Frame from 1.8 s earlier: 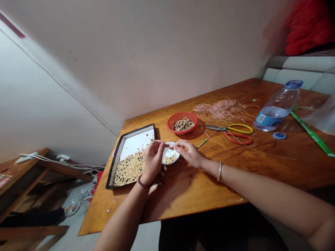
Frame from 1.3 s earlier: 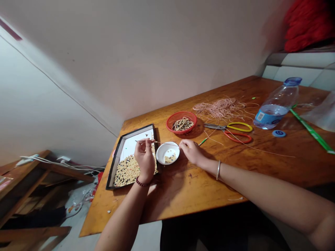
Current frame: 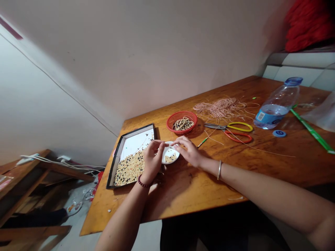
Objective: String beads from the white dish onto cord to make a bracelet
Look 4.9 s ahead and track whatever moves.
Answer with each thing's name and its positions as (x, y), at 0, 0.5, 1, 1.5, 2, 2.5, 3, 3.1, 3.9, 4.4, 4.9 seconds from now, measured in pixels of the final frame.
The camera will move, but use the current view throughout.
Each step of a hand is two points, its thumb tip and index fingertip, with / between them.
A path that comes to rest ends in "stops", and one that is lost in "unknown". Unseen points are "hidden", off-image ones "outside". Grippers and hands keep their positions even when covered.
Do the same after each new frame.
thin pink beading cord: (169, 144) (164, 143) (161, 143) (160, 143) (160, 145) (163, 147) (169, 151) (169, 151) (172, 149) stops
left hand: (164, 144)/(165, 145) (148, 140)/(149, 141) (142, 140)/(144, 140) (134, 140)/(134, 142) (135, 141)/(136, 142) (143, 145)/(143, 144) (164, 153)/(166, 152) (164, 152)/(166, 151) (168, 153)/(167, 152) (169, 153)/(170, 153) (169, 153)/(171, 152)
right hand: (175, 146)/(172, 146) (177, 145)/(177, 149) (181, 143)/(180, 148) (183, 143)/(181, 147) (183, 140)/(178, 146) (176, 142)/(172, 147) (172, 150)/(169, 158) (172, 150)/(170, 159) (176, 144)/(173, 154) (174, 147)/(175, 156) (174, 147)/(176, 156)

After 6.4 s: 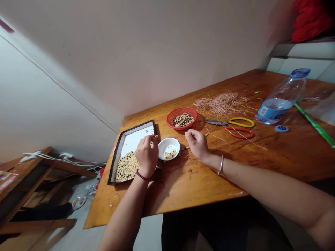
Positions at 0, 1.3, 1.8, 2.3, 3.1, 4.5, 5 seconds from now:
thin pink beading cord: (172, 135) (173, 140) (174, 142) (171, 147) (171, 148) (175, 145) (176, 145)
left hand: (156, 138)/(155, 139) (167, 144)/(169, 141) (170, 147)/(173, 143) (160, 142)/(161, 137) (145, 148)/(145, 149) (167, 143)/(166, 141) (168, 144)/(167, 143)
right hand: (185, 133)/(189, 142) (176, 137)/(178, 146) (172, 144)/(173, 146) (171, 146)/(170, 151) (171, 149)/(171, 152) (175, 146)/(178, 149) (175, 148)/(182, 150)

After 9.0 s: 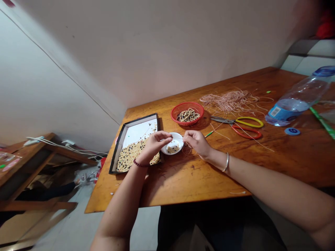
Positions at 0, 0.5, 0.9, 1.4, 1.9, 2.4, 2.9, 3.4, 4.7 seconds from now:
left hand: (174, 140)/(172, 137) (174, 140)/(172, 137) (174, 140)/(173, 137) (174, 141)/(175, 142) (173, 138)/(171, 140) (157, 134)/(157, 133) (151, 143)/(152, 144) (153, 143)/(152, 144) (170, 138)/(169, 137)
right hand: (182, 138)/(186, 142) (182, 138)/(186, 143) (183, 138)/(186, 143) (177, 140)/(181, 144) (180, 133)/(174, 142) (177, 138)/(177, 143) (176, 141)/(174, 144) (175, 141)/(175, 145) (175, 143)/(176, 147)

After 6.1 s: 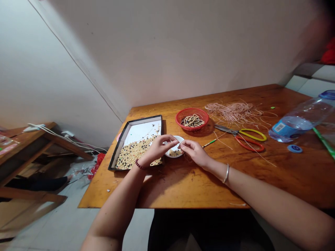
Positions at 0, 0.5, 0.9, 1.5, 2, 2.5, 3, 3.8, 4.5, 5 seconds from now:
left hand: (179, 142)/(179, 145) (150, 142)/(151, 143) (154, 144)/(155, 145) (168, 136)/(168, 138) (156, 138)/(156, 139) (151, 145)/(150, 146) (152, 148)/(150, 149) (174, 142)/(173, 142) (176, 145)/(175, 143) (175, 146)/(173, 144)

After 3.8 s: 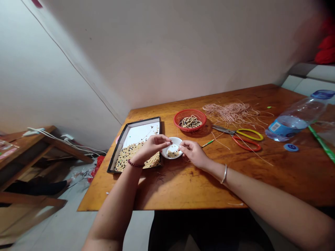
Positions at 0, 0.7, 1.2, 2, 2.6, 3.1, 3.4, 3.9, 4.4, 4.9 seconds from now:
small bead: hidden hidden hidden hidden hidden hidden (153, 139) (173, 141) (174, 143) (174, 144)
left hand: (171, 144)/(171, 143) (174, 147)/(173, 145) (173, 148)/(171, 146) (174, 149)/(172, 149) (145, 147)/(148, 148) (152, 148)/(150, 149) (155, 140)/(155, 141) (174, 144)/(173, 144) (175, 145)/(174, 145) (175, 147)/(174, 147)
right hand: (178, 147)/(180, 152) (178, 148)/(179, 153) (178, 148)/(179, 153) (176, 150)/(178, 155) (175, 149)/(174, 153) (179, 143)/(174, 148) (180, 142)/(179, 149) (179, 141)/(182, 147) (180, 143)/(184, 148) (180, 143)/(184, 149)

